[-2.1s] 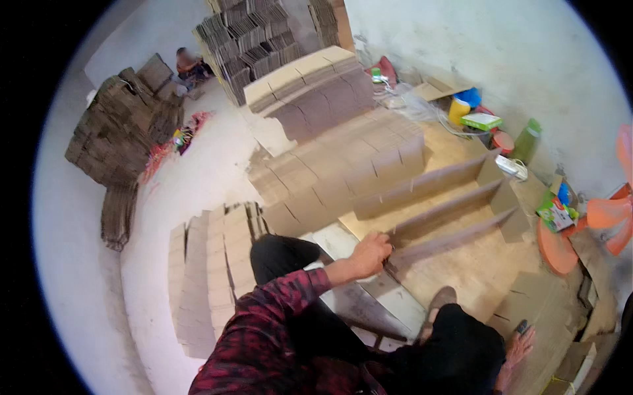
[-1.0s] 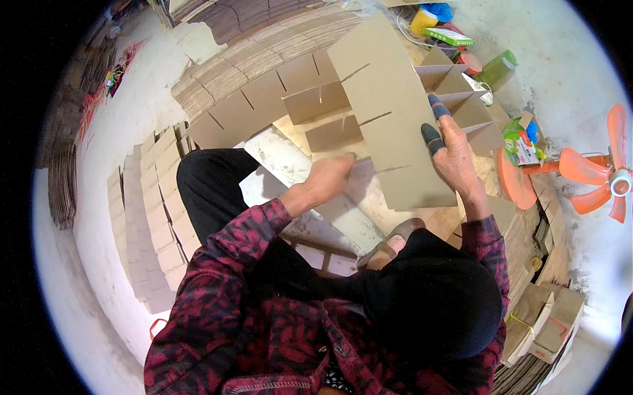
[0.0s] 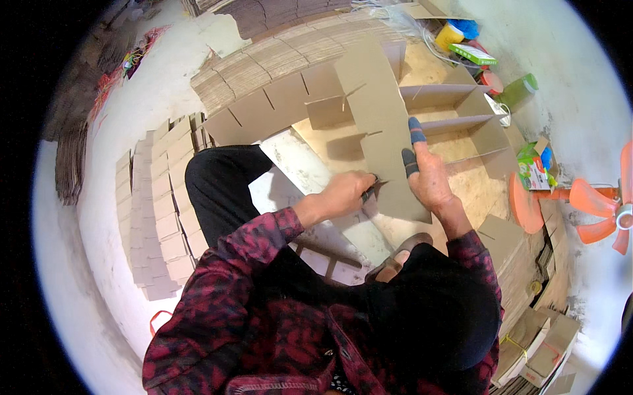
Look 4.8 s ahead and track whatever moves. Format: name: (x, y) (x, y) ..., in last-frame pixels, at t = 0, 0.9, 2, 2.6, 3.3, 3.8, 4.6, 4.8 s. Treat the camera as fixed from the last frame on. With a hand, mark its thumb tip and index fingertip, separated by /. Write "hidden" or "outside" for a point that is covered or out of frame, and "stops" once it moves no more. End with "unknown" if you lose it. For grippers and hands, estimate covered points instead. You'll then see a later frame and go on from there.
cardboard divider grid: (420, 126) (414, 130) (416, 139) (420, 145) (420, 143) (380, 154) (362, 156) (343, 160)
short slotted cardboard sheet: (381, 128) (377, 137) (378, 151) (380, 156) (370, 154) (308, 156) (308, 149) (304, 151)
short slotted cardboard sheet: hidden hidden hidden hidden (487, 251) (525, 235) (449, 129) (397, 136)
left hand: (362, 191)/(373, 183) (323, 115)/(327, 111) (355, 208)/(363, 198) (358, 213)/(365, 205) (399, 205)/(402, 197) (346, 211)/(352, 203) stops
right hand: (411, 161)/(414, 124) (410, 168)/(404, 131) (394, 161)/(390, 152) (398, 164)/(394, 149) (463, 272)/(460, 269) (511, 284)/(517, 282) (494, 165)/(498, 146) (446, 167)/(449, 135)

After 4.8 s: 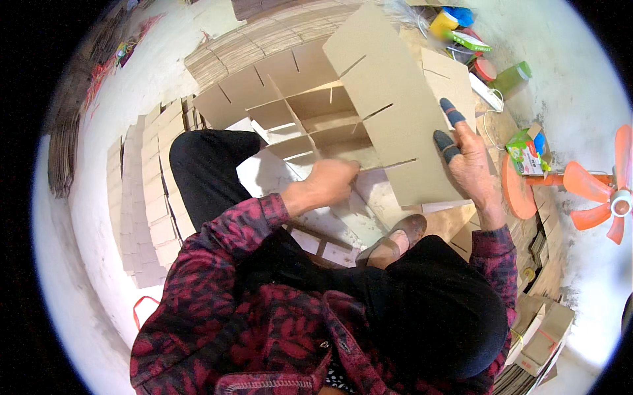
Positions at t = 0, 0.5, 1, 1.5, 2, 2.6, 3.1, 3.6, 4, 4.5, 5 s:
cardboard divider grid: (336, 133) (335, 136) (339, 130) (353, 133) (356, 129) (372, 126) (359, 130) (357, 132) (358, 132) (358, 130) (366, 129)
short slotted cardboard sheet: (297, 123) (298, 124) (297, 123) (293, 126) (294, 129) (294, 126) (293, 129) (290, 124) (291, 130) (290, 129) (280, 142)
short slotted cardboard sheet: (391, 109) (371, 112) (355, 119) (350, 128) (338, 120) (343, 116) (340, 120) (335, 113) (334, 113) (334, 115) (326, 124)
short slotted cardboard sheet: (447, 87) (447, 87) (447, 87) (447, 87) (434, 129) (493, 112) (433, 100) (423, 89) (417, 86) (407, 92) (385, 115)
left hand: (343, 184)/(347, 175) (347, 187)/(351, 176) (346, 185)/(351, 170) (342, 191)/(347, 180) (356, 165)/(366, 155) (360, 176)/(364, 169) (367, 176)/(370, 169) (372, 181)/(377, 172) (372, 181)/(379, 170) (372, 180)/(378, 172) (343, 188)/(351, 178)
right hand: (440, 137)/(442, 107) (417, 134)/(406, 103) (388, 155)/(378, 138) (377, 167)/(374, 159) (458, 173)/(461, 171) (506, 147)/(505, 139) (465, 157)/(467, 124) (464, 156)/(462, 124) (466, 154)/(461, 122) (443, 163)/(434, 126) (459, 156)/(464, 141)

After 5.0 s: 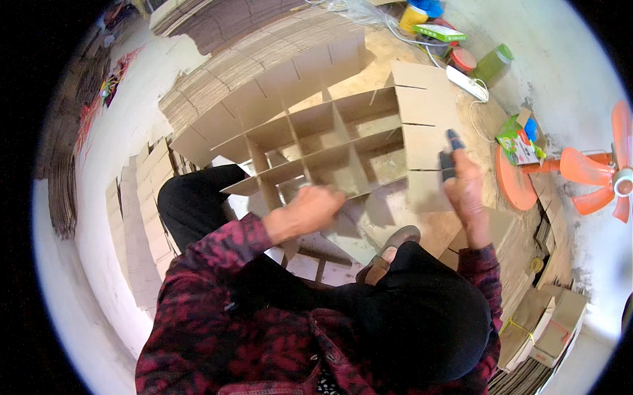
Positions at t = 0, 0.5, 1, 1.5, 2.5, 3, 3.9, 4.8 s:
cardboard divider grid: (341, 150) (349, 150) (353, 152) (351, 154) (347, 153) (360, 161) (162, 105) hidden
short slotted cardboard sheet: (257, 178) (258, 175) (256, 174) (255, 173) (260, 176) (272, 173) hidden hidden
short slotted cardboard sheet: (299, 153) (301, 149) (301, 154) (302, 158) (303, 161) (312, 163) hidden hidden
short slotted cardboard sheet: (348, 143) (350, 145) (349, 144) (350, 150) (353, 145) (360, 155) hidden hidden
short slotted cardboard sheet: (427, 133) (457, 147) (493, 224) (461, 153) (398, 139) (404, 147) hidden hidden
short slotted cardboard sheet: hidden hidden hidden hidden (484, 232) (484, 232) (484, 232) (451, 102)
long slotted cardboard strip: hidden hidden hidden hidden hidden hidden (248, 105) (276, 89)
left hand: (326, 215)/(333, 203) (330, 214)/(335, 202) (378, 193)/(386, 184) (386, 202)/(388, 195) (393, 204)/(392, 197) (269, 259)/(290, 237) (122, 131)/(107, 116) (220, 116)/(214, 92)
right hand: (444, 165)/(447, 147) (487, 157)/(491, 150) (511, 251)/(511, 259) (502, 180)/(507, 160) (425, 170)/(413, 152) (385, 147)/(383, 134) (474, 282)/(481, 275) (484, 177)/(505, 151)

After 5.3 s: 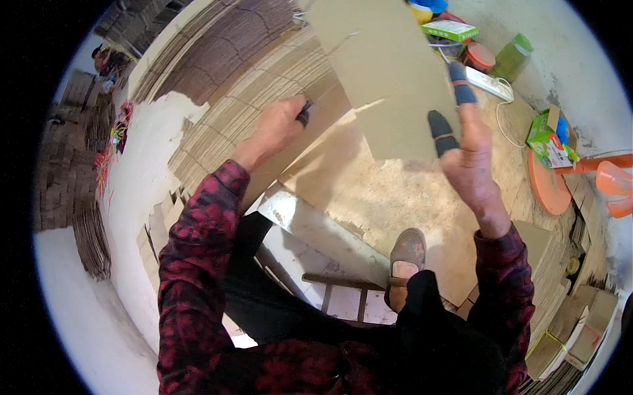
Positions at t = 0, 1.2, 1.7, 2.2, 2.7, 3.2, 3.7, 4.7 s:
short slotted cardboard sheet: (386, 74) (440, 101) (434, 107) (423, 95) (434, 109) (428, 141) (430, 134) (447, 142)
long slotted cardboard strip: (307, 133) (342, 162) (356, 171) (359, 178) (383, 190) (351, 202) (365, 210) (396, 224)
long slotted cardboard strip: hidden (306, 120) (317, 100) (334, 144) (359, 164) (356, 163) (365, 176) (397, 192)
long slotted cardboard strip: hidden hidden hidden (316, 100) (316, 100) (314, 104) (320, 148) (336, 149)
left hand: (295, 119)/(297, 112) (442, 138)/(443, 135) (313, 81)/(306, 67) (354, 127)/(360, 120) (420, 128)/(424, 122) (309, 75)/(300, 61) (348, 129)/(349, 125) (361, 231)/(384, 212)
right hand: (432, 123)/(450, 71) (455, 161)/(455, 132) (452, 124)/(453, 100) (449, 134)/(441, 94) (464, 156)/(459, 138) (442, 168)/(432, 125) (455, 168)/(451, 122) (467, 161)/(457, 140)

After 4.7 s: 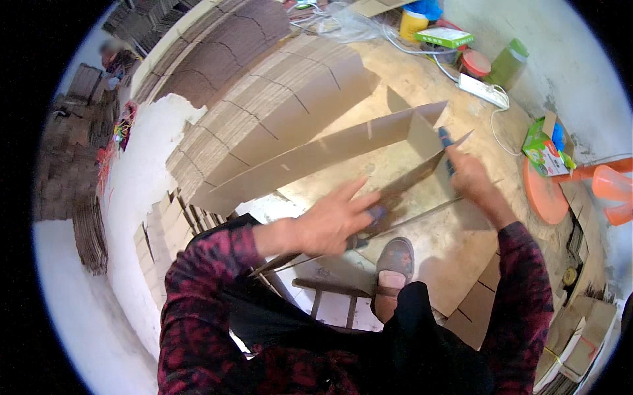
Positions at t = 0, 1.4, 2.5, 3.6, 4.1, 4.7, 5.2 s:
short slotted cardboard sheet: (435, 148) (497, 129) (492, 128) (486, 119) stops
long slotted cardboard strip: (386, 232) (417, 249) (385, 259) (365, 266) (342, 271) stops
long slotted cardboard strip: (381, 197) (333, 213) stops
short slotted cardboard sheet: hidden (545, 296) (396, 224) (363, 198) (357, 191) (350, 195) (348, 191)
left hand: (344, 235)/(367, 217) (349, 254)/(353, 249) (361, 247)/(366, 238) (362, 245)/(372, 225) (309, 151)/(311, 142) (308, 163)/(309, 157) (304, 163)/(306, 156)
right hand: (456, 168)/(446, 147) (525, 320)/(544, 314) (437, 217)/(445, 172) (412, 231)/(405, 201) (404, 234)/(398, 216) (398, 222)/(377, 188) (399, 220)/(377, 190)

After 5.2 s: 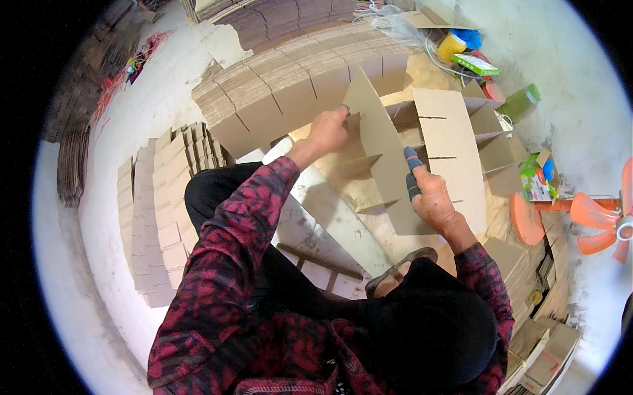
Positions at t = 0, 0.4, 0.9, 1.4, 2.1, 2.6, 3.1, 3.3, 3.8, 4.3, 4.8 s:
short slotted cardboard sheet: (492, 138) (492, 138) (492, 138) (492, 138) (492, 138) (480, 139) (468, 140) (463, 138) (466, 144) (467, 141) (471, 151)
long slotted cardboard strip: (378, 205) (378, 205) (378, 205) (378, 205) (378, 205) (417, 211) (395, 217) (392, 215) (390, 209) (395, 211) (447, 213)
long slotted cardboard strip: (361, 164) (361, 164) (361, 164) (361, 164) (361, 164) (401, 162) (364, 174) (357, 173) (356, 174) (400, 161) (407, 167)
long slotted cardboard strip: (354, 118) (361, 117) (356, 130) (384, 127) (393, 122) (388, 126) (343, 136) (336, 136) (334, 135) (382, 122) (393, 130)
short slotted cardboard sheet: (384, 153) (387, 152) (382, 156) (376, 162) (378, 171) (345, 166) (321, 170) (321, 165) (319, 161) stops
short slotted cardboard sheet: (452, 158) (452, 158) (452, 158) (452, 158) (454, 167) (476, 179) (419, 162) (404, 159) (387, 155) (378, 156) (381, 175)
left hand: (341, 124)/(344, 119) (345, 126)/(348, 119) (339, 136)/(345, 131) (334, 138)/(342, 131) (320, 130)/(327, 110) (362, 213)/(365, 206) (363, 218)/(365, 213) (363, 220)/(365, 212) (364, 223)/(368, 212) (362, 227)/(369, 214) (359, 217)/(363, 208)
right hand: (417, 190)/(407, 159) (419, 191)/(411, 159) (412, 207)/(407, 170) (400, 215)/(398, 210) (484, 206)/(495, 196) (487, 224)/(491, 212) (463, 216)/(472, 184) (456, 208)/(457, 173) (443, 204)/(435, 168) (421, 212)/(411, 189) (415, 216)/(399, 180)

